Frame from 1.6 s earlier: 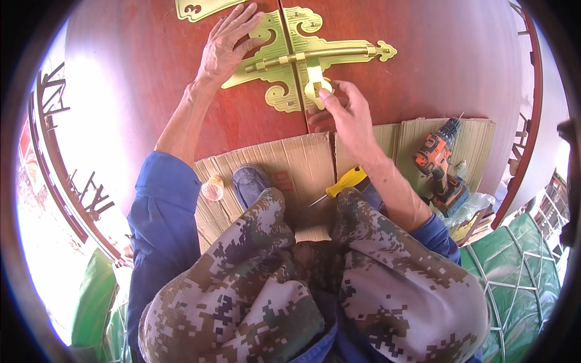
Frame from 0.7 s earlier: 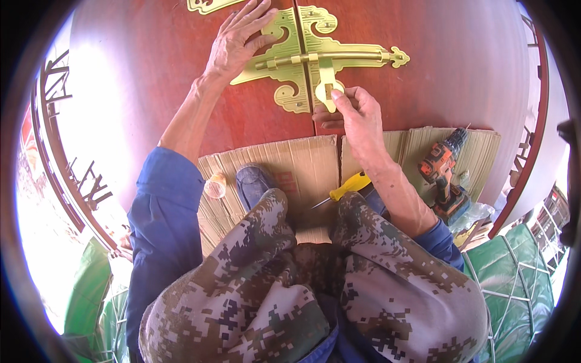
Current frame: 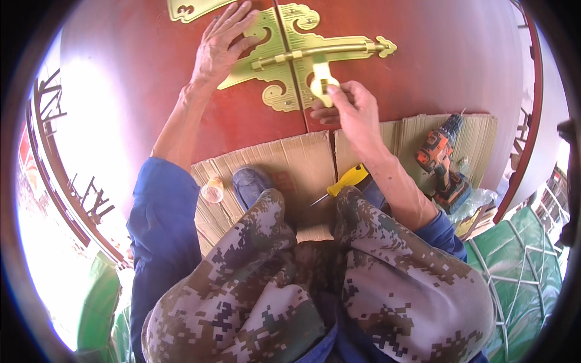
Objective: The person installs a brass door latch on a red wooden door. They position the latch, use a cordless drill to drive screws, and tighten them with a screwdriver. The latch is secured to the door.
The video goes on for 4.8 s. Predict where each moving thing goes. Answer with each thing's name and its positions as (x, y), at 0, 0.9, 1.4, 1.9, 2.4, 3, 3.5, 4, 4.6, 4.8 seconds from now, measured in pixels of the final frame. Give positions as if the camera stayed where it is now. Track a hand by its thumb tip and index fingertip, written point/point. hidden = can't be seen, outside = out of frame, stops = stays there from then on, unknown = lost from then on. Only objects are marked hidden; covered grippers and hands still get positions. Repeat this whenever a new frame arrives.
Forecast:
orange cordless drill with twist bit: (438, 150) (438, 150) (442, 149) (391, 15) outside outside outside outside outside outside
left hand: (254, 38)/(258, 10) (257, 39)/(258, 11) (262, 39)/(262, 11) (264, 38)/(262, 11) (273, 41)/(268, 11) (274, 39)/(270, 10) (279, 38)/(274, 11) (275, 38)/(273, 14) stops
right hand: (328, 84)/(325, 91) (354, 99)/(351, 103) (436, 169)/(458, 149) (382, 57)/(383, 47) (326, 28)/(327, 28) (332, 20)/(333, 13) (342, 16)/outside (356, 18)/(361, 4) (355, 19)/(357, 3) (353, 16)/(354, 1)

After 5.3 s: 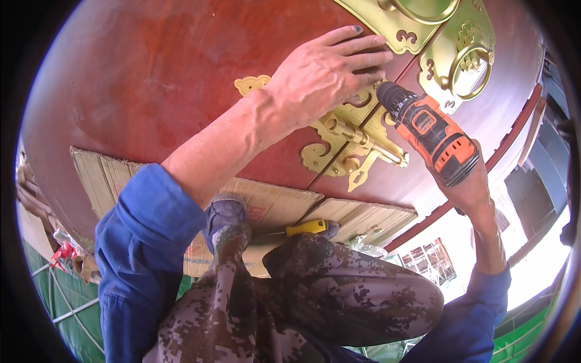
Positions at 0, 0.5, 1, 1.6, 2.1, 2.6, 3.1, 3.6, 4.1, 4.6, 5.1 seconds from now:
orange cordless drill with twist bit: (432, 133) (429, 128) (430, 127) (497, 258) (373, 248) (364, 255) (364, 255) (364, 255) (364, 255) (364, 255) hidden
left hand: (358, 95)/(380, 73) (357, 95)/(380, 73) (356, 96)/(379, 74) (360, 96)/(384, 73) (341, 46)/(372, 32) (259, 167)/(275, 147) (189, 210)/(192, 194) (221, 196)/(227, 180) (219, 194)/(226, 180) (226, 199)/(233, 184) (343, 246)/(353, 230)
right hand: (428, 159)/(433, 141) (418, 161)/(434, 133) (426, 151)/(430, 135) (456, 238)/(473, 215) (354, 252)/(375, 249) (349, 242)/(358, 239) (357, 229)/(359, 226) (354, 224)/(355, 222) (350, 225)/(352, 224) (352, 224)/(355, 221) (350, 252)/(346, 237)

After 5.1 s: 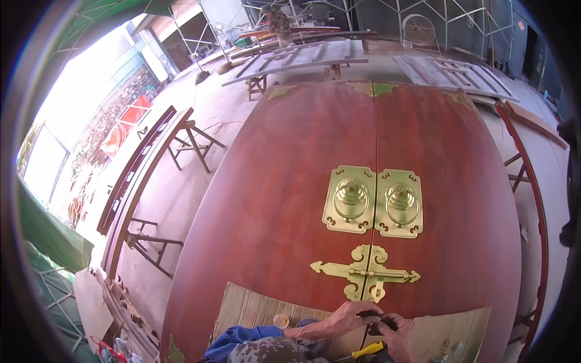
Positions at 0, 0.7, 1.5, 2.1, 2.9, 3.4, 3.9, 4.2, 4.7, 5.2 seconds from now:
small plastic cup of yellow paste: (281, 320) (281, 320) (281, 320) (281, 320) (326, 312) (343, 315) stops
small brass screw: hidden hidden hidden (369, 318) (344, 317) (347, 314) (351, 316) stops
left hand: (376, 320)/(381, 311) (378, 304)/(382, 300) (366, 319)/(376, 308) (355, 313)/(354, 319) (330, 321)/(328, 292) (341, 328)/(349, 293) stops
right hand: (381, 320)/(378, 316) (387, 301)/(384, 301) (384, 309)/(380, 311) (376, 321)/(376, 316) (351, 321)/(349, 316) (354, 317)/(352, 313) (358, 317)/(358, 313) (360, 316)/(360, 312) (360, 315)/(362, 313) (359, 323)/(359, 318)

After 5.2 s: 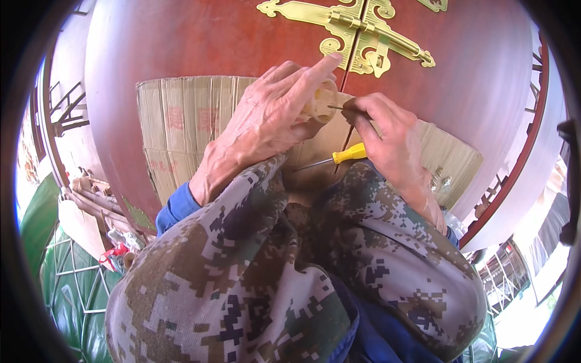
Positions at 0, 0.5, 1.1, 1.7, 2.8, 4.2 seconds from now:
small plastic cup of yellow paste: (321, 102) (321, 105) (324, 102) (324, 102) hidden (210, 103)
small brass screw: (336, 108) (332, 119) (330, 115) (329, 115) hidden hidden
left hand: (313, 120)/(338, 54) (309, 119)/(339, 57) (309, 116)/(339, 57) (309, 119)/(344, 60) (245, 98)/(241, 69) (367, 43)/(380, 52)
right hand: (349, 117)/(351, 108) (349, 128)/(347, 118) (347, 127)/(348, 121) (348, 124)/(348, 116) (348, 87)/(336, 82) (451, 206)/(447, 201)

